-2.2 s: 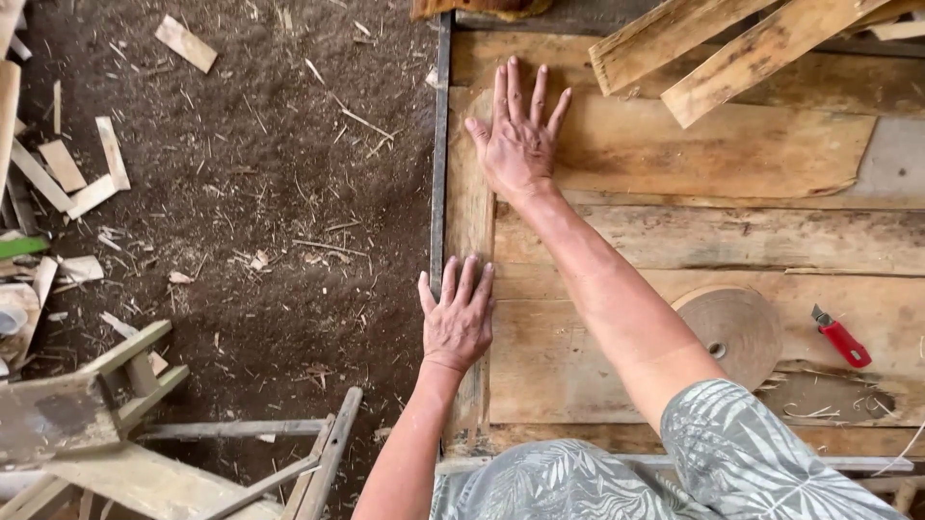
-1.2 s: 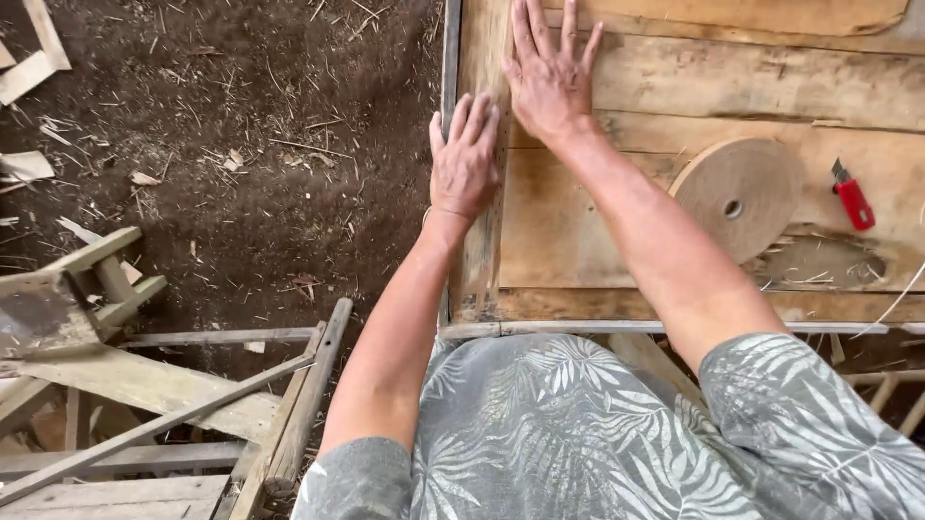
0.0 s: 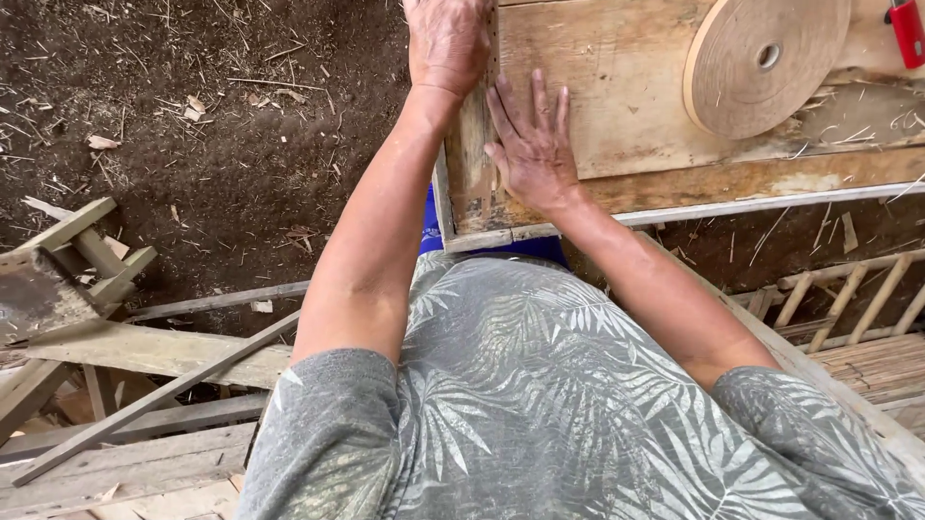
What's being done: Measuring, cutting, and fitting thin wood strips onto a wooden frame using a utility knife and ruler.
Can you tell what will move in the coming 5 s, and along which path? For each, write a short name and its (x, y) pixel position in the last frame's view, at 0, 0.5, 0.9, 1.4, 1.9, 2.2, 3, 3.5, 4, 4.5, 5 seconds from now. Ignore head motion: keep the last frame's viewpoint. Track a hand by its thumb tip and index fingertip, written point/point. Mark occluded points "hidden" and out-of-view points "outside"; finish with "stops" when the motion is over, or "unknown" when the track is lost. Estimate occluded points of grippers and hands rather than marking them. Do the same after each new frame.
left hand: (453, 21)/(479, 13) (508, 50)/outside (499, 130)/(494, 23) (503, 138)/(495, 27) (512, 151)/(498, 78) (521, 59)/outside outside outside outside outside (507, 45)/outside
right hand: (484, 145)/(489, 91) (490, 205)/(498, 156) (477, 208)/(499, 157) (480, 239)/(497, 189) (484, 248)/(499, 200) (492, 243)/(503, 189) (584, 149)/(629, 97) (591, 139)/(640, 84) (584, 140)/(630, 83) (580, 141)/(621, 87) (573, 144)/(614, 88)

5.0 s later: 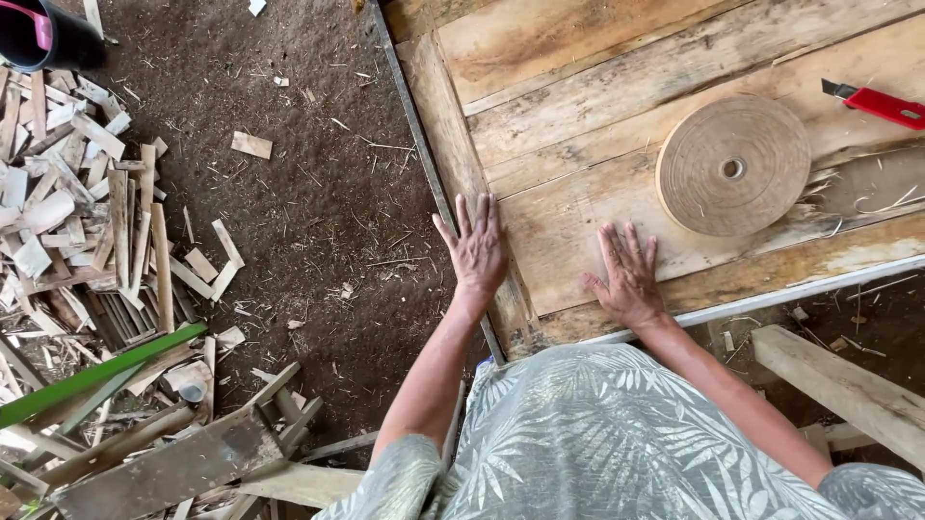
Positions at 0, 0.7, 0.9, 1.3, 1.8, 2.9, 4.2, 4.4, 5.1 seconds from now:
roll of brown paper tape: (733, 168) (733, 168) (733, 168) (733, 168) (734, 167) (725, 152) (678, 187) (670, 194) (669, 180)
left hand: (504, 227)/(491, 198) (564, 285)/(561, 267) (618, 270)/(612, 243) (711, 195)/(674, 166) (701, 189)/(655, 173) (666, 198)/(659, 197) (622, 197)/(615, 179) (613, 201)/(604, 191) (765, 173)/(756, 175)
right hand: (577, 277)/(599, 231) (628, 289)/(624, 283) (688, 261)/(695, 257) (807, 192)/(840, 152) (792, 170)/(812, 136) (819, 102)/(817, 110) (785, 142)/(771, 133) (776, 156)/(768, 143) (807, 153)/(804, 149)

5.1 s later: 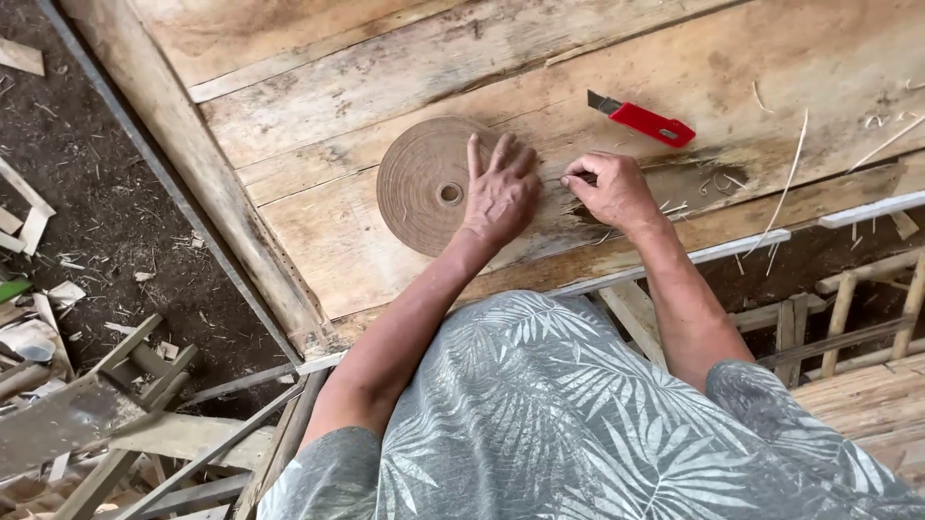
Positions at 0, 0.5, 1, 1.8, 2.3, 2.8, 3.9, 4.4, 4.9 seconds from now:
short piece of perforated paper tape: hidden hidden hidden hidden (511, 189) (181, 151) outside outside outside
left hand: (537, 190)/(530, 190) (537, 191)/(537, 189) (533, 197)/(533, 197) (539, 194)/(542, 195) (491, 244)/(485, 176) (167, 166)/(130, 121) outside outside outside
right hand: (566, 180)/(565, 175) (552, 192)/(555, 186) (557, 192)/(558, 188) (554, 192)/(554, 188) (511, 172)/(515, 151) (173, 118)/(165, 90) outside outside outside

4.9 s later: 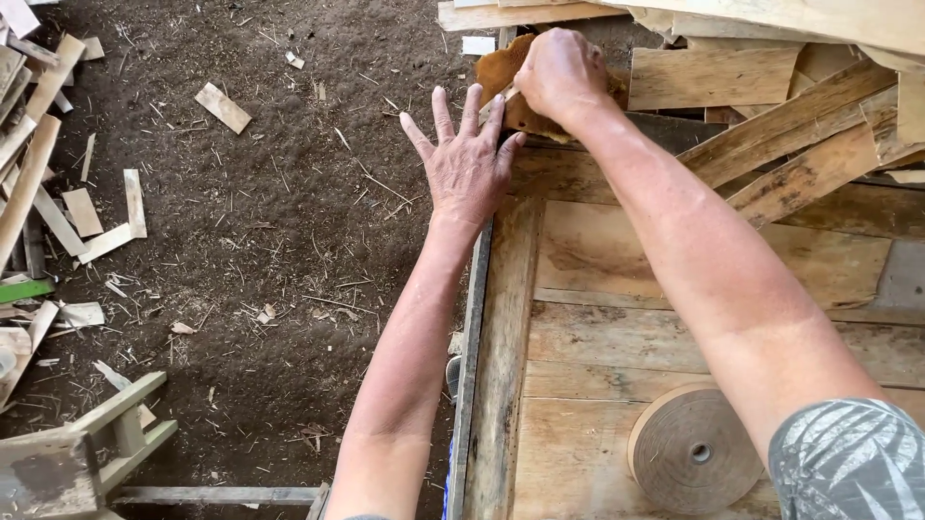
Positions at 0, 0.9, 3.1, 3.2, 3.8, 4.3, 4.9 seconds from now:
short piece of perforated paper tape: (499, 100) (511, 89) hidden hidden (865, 443) hidden hidden
left hand: (522, 138)/(500, 96) (494, 100)/(487, 96) (363, 395)/(366, 387) (384, 399)/(384, 387) (542, 449)/(538, 432) (630, 483)/(626, 444) (650, 474)/(635, 439)
right hand: (541, 67)/(533, 84) (526, 77)/(538, 71) (583, 188)/(593, 206) (603, 210)/(603, 217) (846, 450)/(847, 445) (752, 483)/(764, 466) (765, 465)/(780, 443)

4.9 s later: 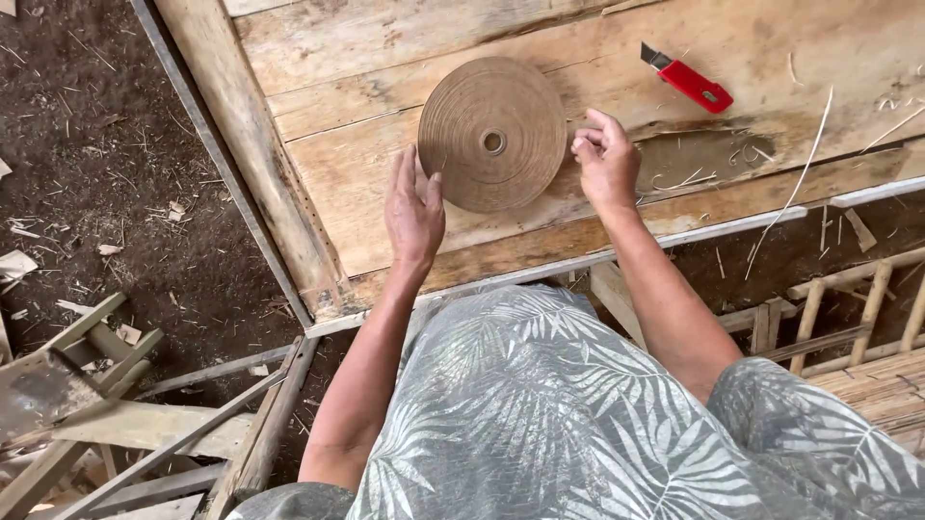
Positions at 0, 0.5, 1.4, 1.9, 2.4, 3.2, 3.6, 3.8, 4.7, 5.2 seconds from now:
red utility knife: (689, 81) (689, 81) (689, 81) (689, 81) (666, 77) (442, 265) (415, 265) (410, 267) (399, 268) (401, 289)
left hand: (437, 175)/(411, 145) (472, 92)/(445, 53) (525, 240)/(521, 242) (469, 266)/(469, 254) (390, 224)/(391, 224) (389, 237)/(398, 235) (391, 240)/(391, 243) (390, 235)/(386, 234) (370, 227)/(376, 232) (373, 235)/(376, 231)
right hand: (581, 140)/(592, 109) (575, 152)/(570, 129) (521, 265)/(527, 264) (465, 294)/(469, 289) (656, 96)/(679, 59) (452, 280)/(443, 250) (427, 281)/(421, 249) (423, 282)/(418, 249) (414, 284)/(412, 252) (421, 299)/(418, 265)

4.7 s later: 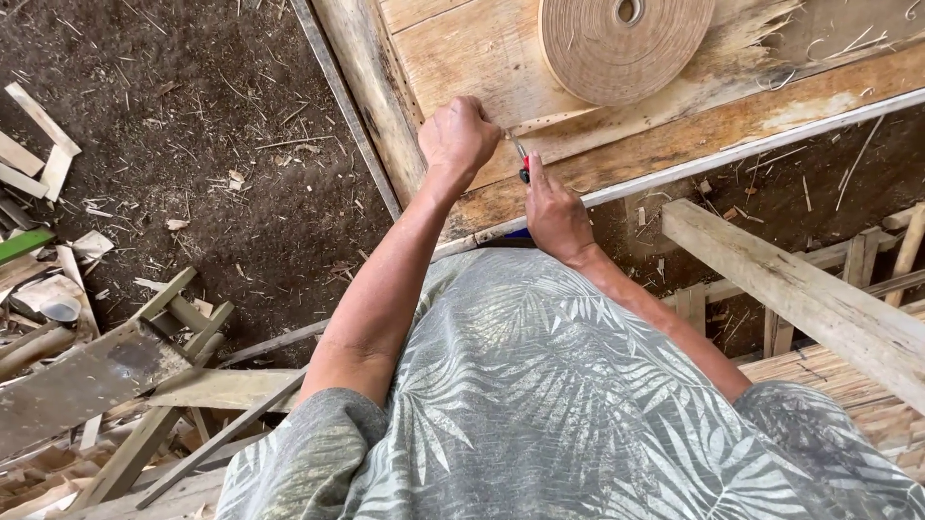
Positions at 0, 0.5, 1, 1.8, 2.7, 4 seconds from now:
red utility knife: (526, 166) (540, 183) (635, 24) stops
short piece of perforated paper tape: hidden (499, 144) (487, 143) (475, 140) (471, 139) outside
left hand: (484, 128)/(489, 136) (492, 135)/(492, 133) (461, 111)/(456, 102) (452, 144)/(456, 142) (463, 143)/(460, 132) outside
right hand: (529, 195)/(529, 156) (544, 208)/(540, 167) (639, 42)/(644, 27) (491, 153)/(491, 138) (487, 138)/(490, 130) outside

